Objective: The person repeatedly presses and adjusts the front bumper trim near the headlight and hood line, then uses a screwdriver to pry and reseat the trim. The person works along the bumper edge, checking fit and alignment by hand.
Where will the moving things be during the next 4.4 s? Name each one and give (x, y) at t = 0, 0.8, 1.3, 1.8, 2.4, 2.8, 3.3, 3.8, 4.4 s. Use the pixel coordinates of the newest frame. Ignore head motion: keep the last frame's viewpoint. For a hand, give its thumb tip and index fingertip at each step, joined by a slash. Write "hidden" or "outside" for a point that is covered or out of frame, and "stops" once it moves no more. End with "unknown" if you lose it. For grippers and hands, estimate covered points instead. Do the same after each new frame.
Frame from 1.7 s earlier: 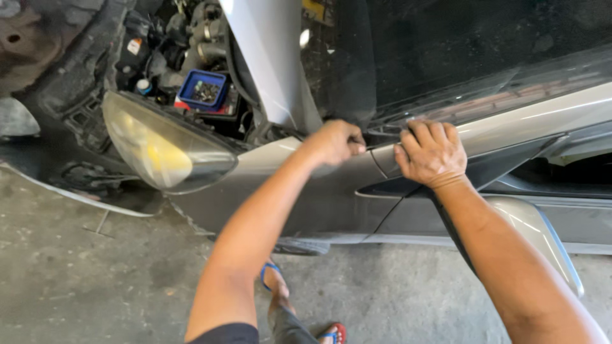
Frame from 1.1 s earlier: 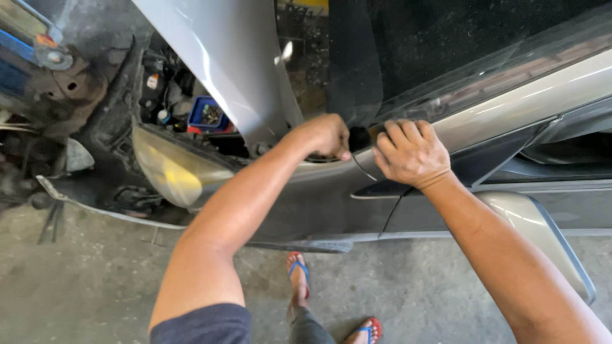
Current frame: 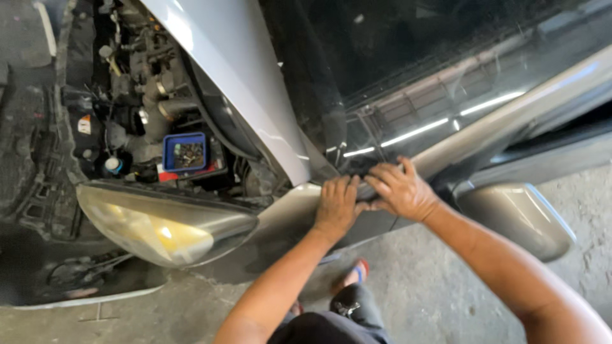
black plastic cowl corner trim: (361, 186) (344, 174) (331, 172) (331, 168) (327, 169) (331, 172) (325, 167) (328, 169) (328, 172)
left hand: (367, 208)/(358, 176) (348, 213)/(327, 182) (340, 201)/(315, 186) (295, 191)/(283, 191) (297, 185)/(273, 191) (296, 187)/(278, 195) (294, 190)/(275, 196) (280, 187)/(267, 176) (278, 179)/(280, 163)
right hand: (372, 206)/(368, 176) (355, 183)/(364, 168) (338, 192)/(321, 171) (327, 173)/(313, 158) (326, 179)/(315, 168) (346, 183)/(342, 173) (336, 179)/(331, 167) (345, 177)/(335, 168) (342, 182)/(339, 175)

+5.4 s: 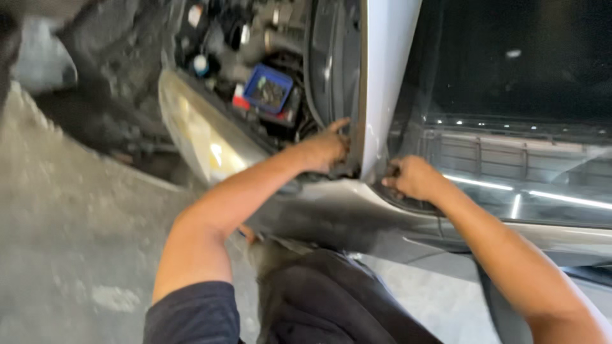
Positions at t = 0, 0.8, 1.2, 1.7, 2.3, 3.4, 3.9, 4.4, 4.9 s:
black plastic cowl corner trim: (390, 182) (390, 195) (391, 186) (384, 194) (383, 187) stops
left hand: (335, 159)/(334, 158) (345, 173)/(348, 171) (344, 180)/(345, 174) (336, 169)/(345, 167) (329, 169)/(332, 164) (336, 169)/(339, 164) (329, 168)/(333, 163) (331, 160)/(330, 150) (317, 198)/(316, 190)
right hand: (383, 179)/(389, 165) (388, 176)/(395, 177) (378, 186)/(398, 193) (378, 207)/(388, 203) (373, 191)/(392, 199) (378, 171)/(393, 178) (401, 148)/(413, 171) (416, 180)/(418, 194) (373, 225)/(401, 206)

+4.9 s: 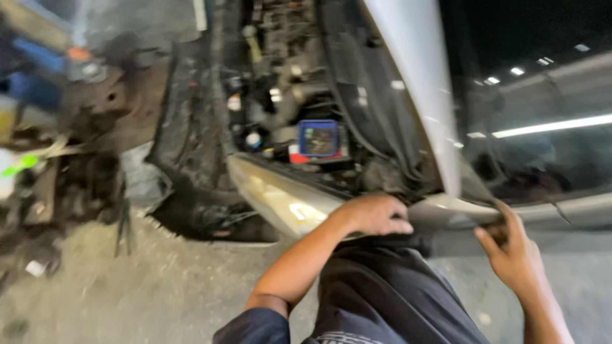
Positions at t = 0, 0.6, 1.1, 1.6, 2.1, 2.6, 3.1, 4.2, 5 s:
left hand: (409, 228)/(403, 218) (335, 191)/(333, 188) (334, 190)/(332, 187) (293, 269)/(292, 249) (101, 337)/(108, 330) (62, 307)/(72, 301) outside/(5, 203) outside outside
right hand: (479, 234)/(503, 203) (437, 236)/(508, 207) (437, 233)/(508, 201) (340, 298)/(352, 265) (186, 294)/(195, 268) (101, 272)/(112, 251) (30, 191)/(45, 175) (58, 15)/(73, 16) outside

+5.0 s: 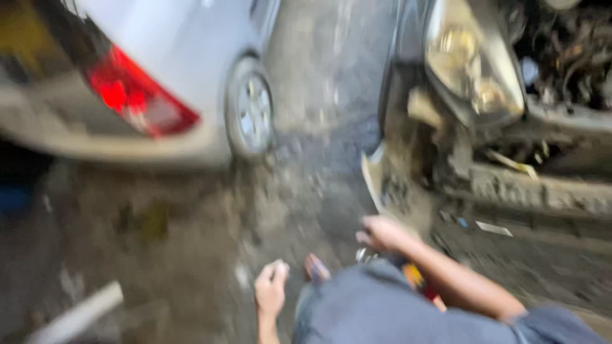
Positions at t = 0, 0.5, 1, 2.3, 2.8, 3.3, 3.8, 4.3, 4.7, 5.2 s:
left hand: (283, 276)/(283, 272) (295, 112)/(296, 112) outside outside outside outside outside outside outside outside
right hand: (357, 239)/(365, 233) (340, 134)/(346, 130) (401, 0)/outside outside outside outside outside outside outside outside

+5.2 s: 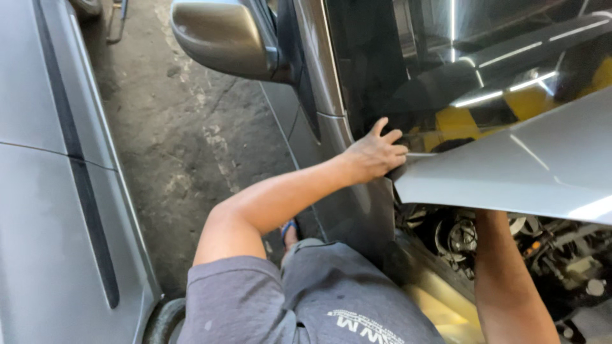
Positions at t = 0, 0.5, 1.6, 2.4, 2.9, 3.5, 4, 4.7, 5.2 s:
black plastic cowl corner trim: (394, 166) (395, 167) (393, 166) (391, 153) (392, 152) (398, 153) (386, 166) (387, 165) (377, 148)
left hand: (389, 164)/(393, 161) (376, 175)/(400, 169) (380, 175)/(396, 167) (394, 177)/(400, 155) (391, 181)/(398, 160) (387, 166)/(410, 160) (375, 161)/(398, 156) (387, 153)/(390, 143) (383, 144)/(392, 128)
right hand: (467, 156)/(469, 150) (465, 163)/(470, 156) (468, 169)/(475, 160) (469, 162)/(478, 150) (465, 169)/(468, 162) (504, 172)/(497, 174) (370, 174)/(394, 165) (366, 176)/(377, 173) (369, 171)/(376, 165)

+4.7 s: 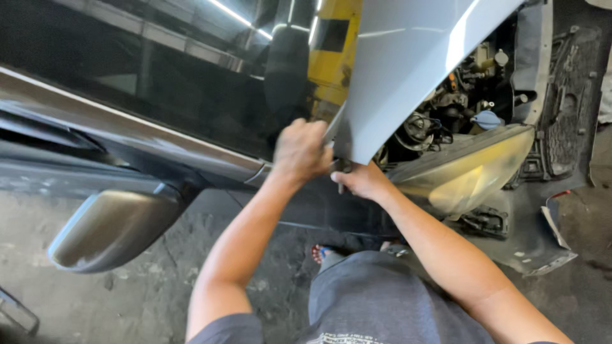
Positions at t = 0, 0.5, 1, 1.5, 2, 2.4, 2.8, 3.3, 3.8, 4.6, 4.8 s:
black plastic cowl corner trim: (333, 153) (316, 155) (320, 149) (321, 147) (325, 146) (326, 147) (326, 155) (326, 152) stops
left hand: (323, 147)/(317, 141) (316, 148)/(307, 134) (321, 161)/(318, 137) (320, 142)/(315, 145) (328, 143)/(322, 138) (328, 144)/(324, 139) (328, 144)/(323, 140) (323, 147)/(329, 140) (324, 147)/(327, 145) (326, 156)/(321, 144) (326, 157)/(322, 143)
right hand: (331, 175)/(333, 163) (329, 170)/(326, 160) (331, 173)/(332, 161) (319, 154)/(317, 164) (332, 156)/(323, 167) (327, 161)/(334, 164) (315, 161)/(329, 150) (325, 165)/(330, 167) (329, 161)/(335, 151) (330, 162)/(338, 162) (335, 161)/(346, 158)

